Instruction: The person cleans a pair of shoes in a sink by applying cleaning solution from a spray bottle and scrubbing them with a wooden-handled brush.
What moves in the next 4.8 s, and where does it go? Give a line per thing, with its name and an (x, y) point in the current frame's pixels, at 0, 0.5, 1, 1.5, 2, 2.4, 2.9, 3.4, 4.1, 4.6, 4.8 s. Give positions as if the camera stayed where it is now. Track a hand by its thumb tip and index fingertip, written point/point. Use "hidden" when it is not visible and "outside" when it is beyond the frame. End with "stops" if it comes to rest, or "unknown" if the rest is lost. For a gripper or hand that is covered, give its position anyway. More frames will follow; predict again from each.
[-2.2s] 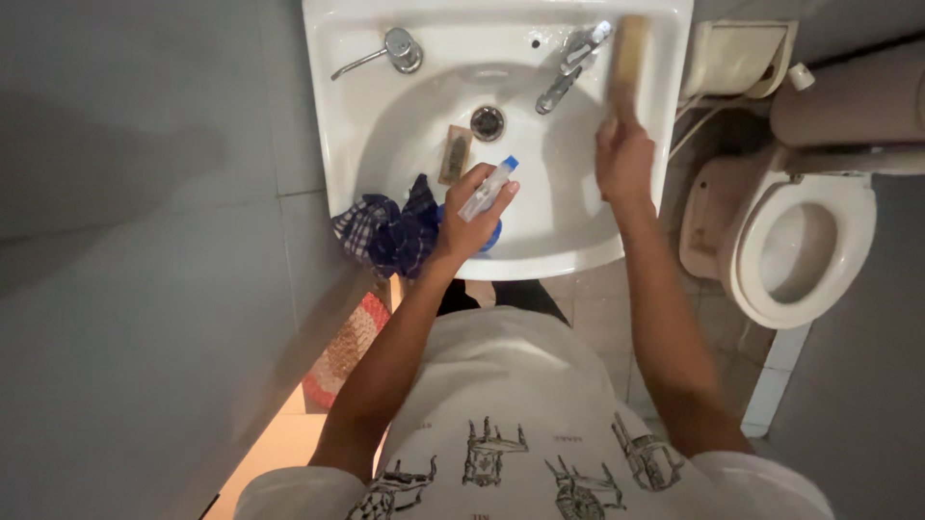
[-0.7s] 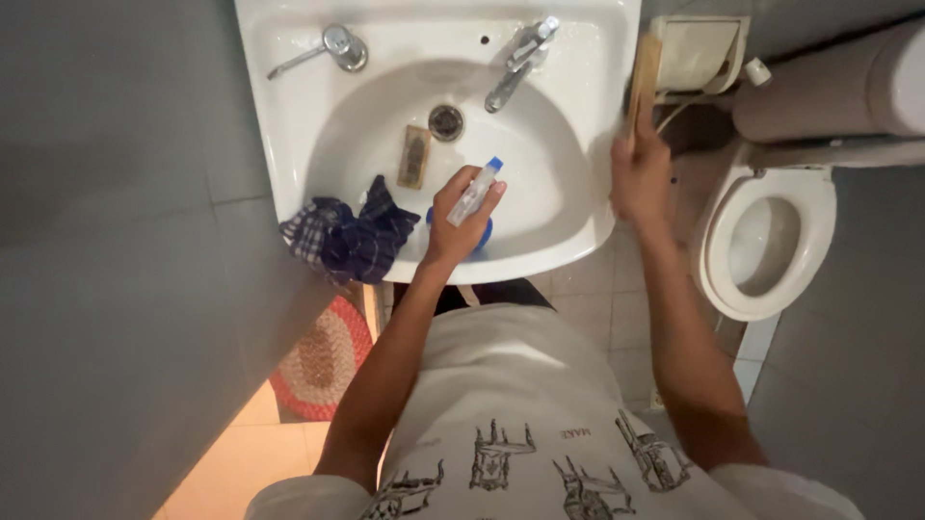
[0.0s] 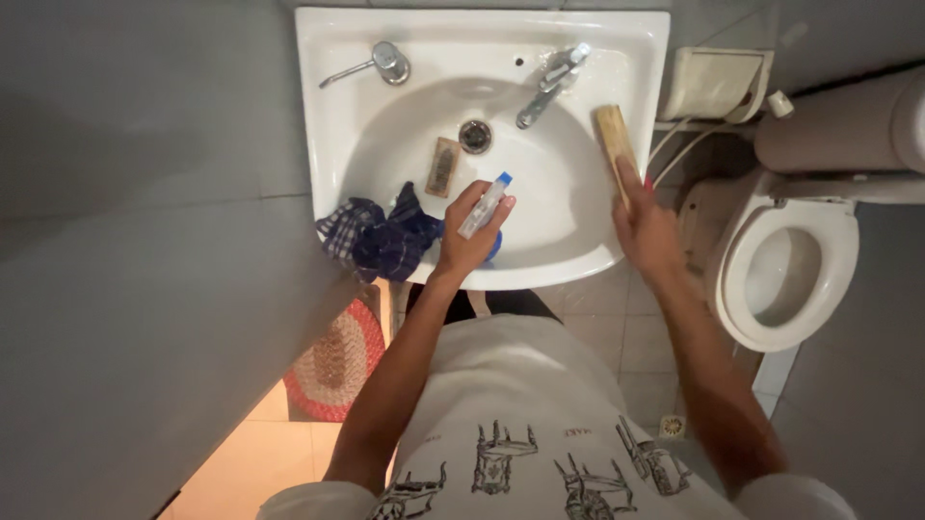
blue spray bottle: (483, 224) (485, 223) (487, 222) (429, 204) (433, 204) (431, 206) (433, 206) (434, 205) (435, 206) (441, 186) (442, 177)
long wooden-handled brush: (619, 156) (630, 208) (546, 239) (460, 86) (429, 110) (456, 82) (424, 126) (454, 82) (441, 79) (503, 106) (496, 93)
dark blue plaid cloth: (379, 237) (379, 237) (379, 237) (473, 203) stops
left hand: (512, 200)/(504, 200) (512, 199)/(504, 199) (511, 196)/(505, 193) (436, 172)/(429, 171) (443, 175)/(435, 173) (443, 174)/(434, 170) (443, 176)/(433, 167) (445, 174)/(438, 172) (443, 174)/(438, 172) (462, 145)/(438, 151) (466, 136)/(440, 138)
right hand: (616, 203)/(626, 156) (633, 251)/(636, 208) (555, 270)/(553, 232) (472, 133)/(468, 92) (458, 157)/(445, 121) (470, 132)/(466, 103) (451, 168)/(435, 130) (480, 142)/(472, 101) (463, 130)/(457, 97) (520, 173)/(517, 107) (515, 162)/(508, 95)

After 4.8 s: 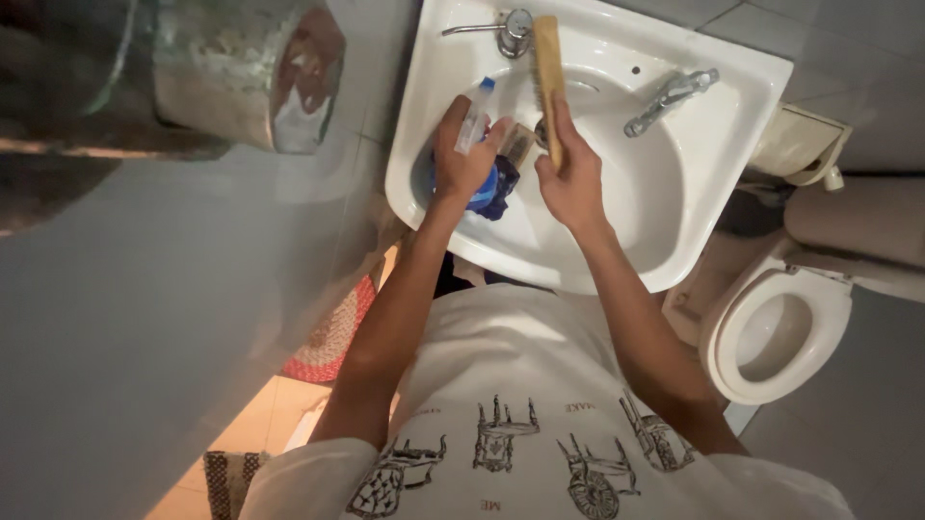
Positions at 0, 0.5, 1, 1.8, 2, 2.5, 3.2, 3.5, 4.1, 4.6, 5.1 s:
long wooden-handled brush: (551, 87) (521, 74) (544, 54) (525, 76) (509, 51) (517, 86) (505, 70) (529, 87) (515, 68) (509, 62) (505, 50)
right hand: (548, 161)/(562, 92) (537, 150)/(526, 81) (548, 132)/(547, 66) (544, 131)/(530, 86) (536, 99)/(518, 59) (548, 136)/(527, 99) (544, 129)/(524, 105) (570, 144)/(543, 125) (544, 129)/(532, 109) (553, 128)/(533, 65) (543, 100)/(553, 100)

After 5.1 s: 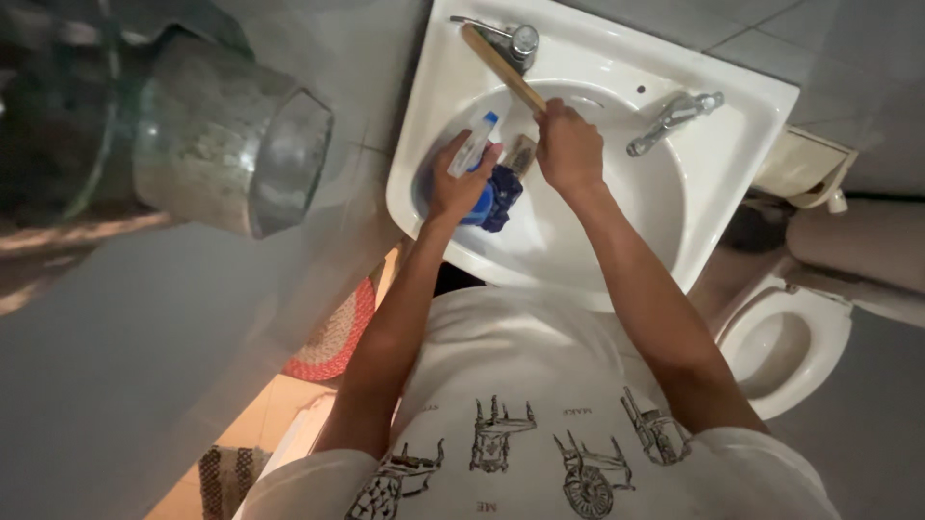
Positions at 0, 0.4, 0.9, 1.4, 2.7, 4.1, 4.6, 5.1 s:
blue spray bottle: (470, 178) (467, 171) (462, 174) (466, 190) (474, 200) (470, 200) (481, 206) (495, 218)
long wooden-handled brush: (504, 71) (507, 87) (511, 105) (509, 99) (496, 98) (493, 97) (516, 96) (533, 90)
left hand: (499, 146)/(490, 149) (496, 135)/(485, 135) (495, 135)/(473, 137) (492, 132)/(464, 115) (501, 143)/(480, 139) (488, 141)/(476, 139) (492, 139)/(483, 131) (504, 151)/(498, 164)
right hand: (541, 118)/(550, 118) (543, 141)/(548, 133) (545, 152)/(555, 156) (544, 149)/(553, 148) (530, 144)/(539, 138) (526, 146)/(534, 142) (548, 150)/(554, 145) (560, 138)/(571, 136)

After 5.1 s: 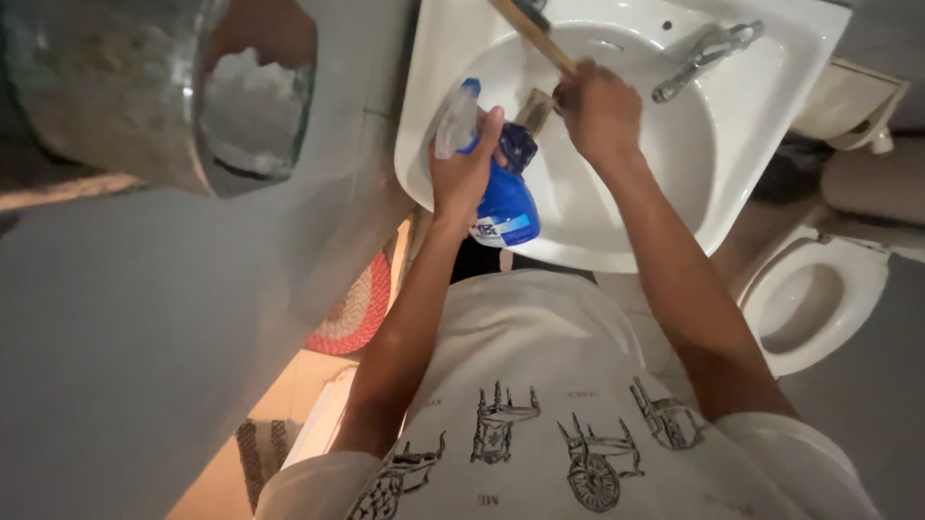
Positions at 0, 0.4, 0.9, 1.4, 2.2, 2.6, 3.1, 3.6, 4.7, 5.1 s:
blue spray bottle: (494, 188) (497, 190) (497, 185) (493, 181) (489, 177) (485, 177) (487, 172) (485, 175) (471, 167) (471, 172)
long wooden-handled brush: (532, 32) (522, 14) outside outside (517, 11) (539, 59) (547, 53) (539, 37) (527, 45) (527, 49)
left hand: (500, 110)/(494, 126) (504, 112)/(501, 122) (498, 114)/(495, 128) (493, 105)/(493, 111) (498, 105)/(494, 113) (497, 104)/(491, 112) (495, 101)/(490, 109) (488, 102)/(484, 108) (476, 110)/(470, 107) (484, 117)/(480, 114)
right hand: (565, 87)/(578, 84) (554, 52)/(568, 55) (549, 28)/(564, 31) (551, 50)/(562, 52) (557, 67)/(570, 67) (574, 109)/(586, 109) (580, 105)/(593, 112) (569, 87)/(585, 98) (540, 79)/(501, 114) (529, 82)/(492, 115)

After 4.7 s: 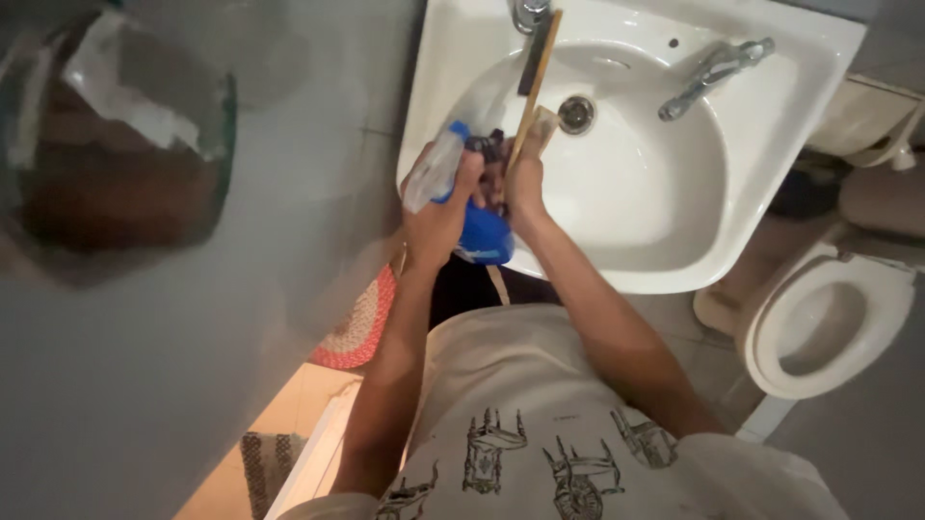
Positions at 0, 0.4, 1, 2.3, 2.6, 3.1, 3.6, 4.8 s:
blue spray bottle: (473, 214) (472, 220) (468, 213) (468, 198) (464, 197) (469, 204) stops
long wooden-handled brush: (533, 87) (533, 88) (540, 61) (543, 81) (536, 89) (540, 78) (539, 90) (540, 103)
left hand: (478, 160)/(473, 155) (486, 167)/(483, 162) (489, 168)/(486, 163) (505, 144)/(480, 135) (512, 142)/(472, 140) (520, 147)/(490, 134) (503, 137)/(463, 125) (505, 134)/(473, 145)
right hand: (546, 120)/(506, 151) (534, 121)/(496, 150) (532, 115)/(493, 134) (555, 113)/(512, 152) (553, 118)/(515, 163) (547, 115)/(506, 154) (553, 119)/(505, 157) (556, 141)/(525, 184)

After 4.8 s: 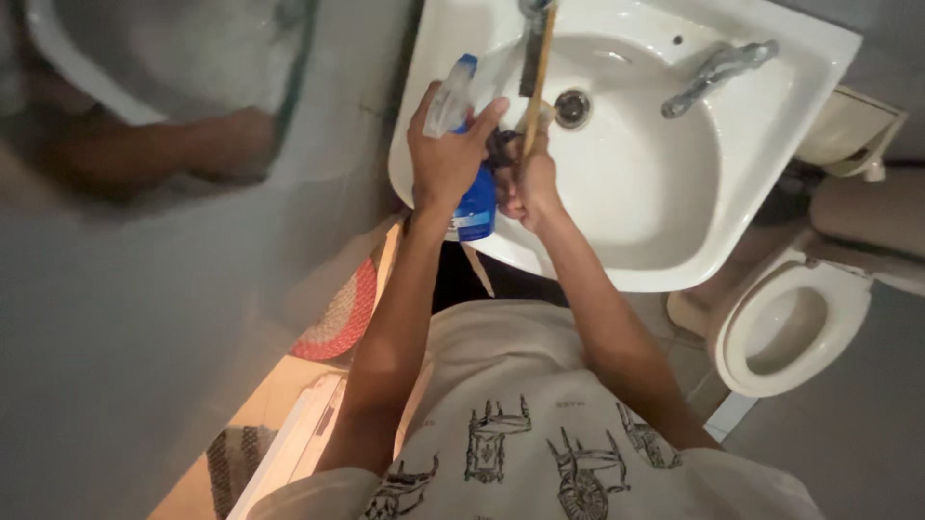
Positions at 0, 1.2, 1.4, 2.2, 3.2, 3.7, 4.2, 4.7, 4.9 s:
blue spray bottle: (462, 176) (454, 174) (455, 180) (460, 175) (452, 177) (459, 190) (458, 201) (458, 203) (454, 209)
long wooden-handled brush: (536, 78) (551, 51) (556, 35) (518, 32) (465, 40) (500, 70) (533, 46) (482, 93) (504, 65)
left hand: (505, 101)/(472, 113) (496, 108)/(462, 111) (494, 112)/(469, 108) (500, 107)/(472, 95) (471, 113)/(451, 110) (484, 114)/(458, 111) (482, 131)/(463, 132) (485, 128)/(453, 132) (476, 135)/(451, 128)
right hand: (551, 117)/(520, 160) (549, 93)/(554, 103) (547, 60)/(555, 78) (518, 65)/(540, 74) (485, 73)/(507, 78) (531, 122)/(551, 116) (536, 110)/(556, 104) (514, 132)/(536, 122) (518, 119)/(534, 123)

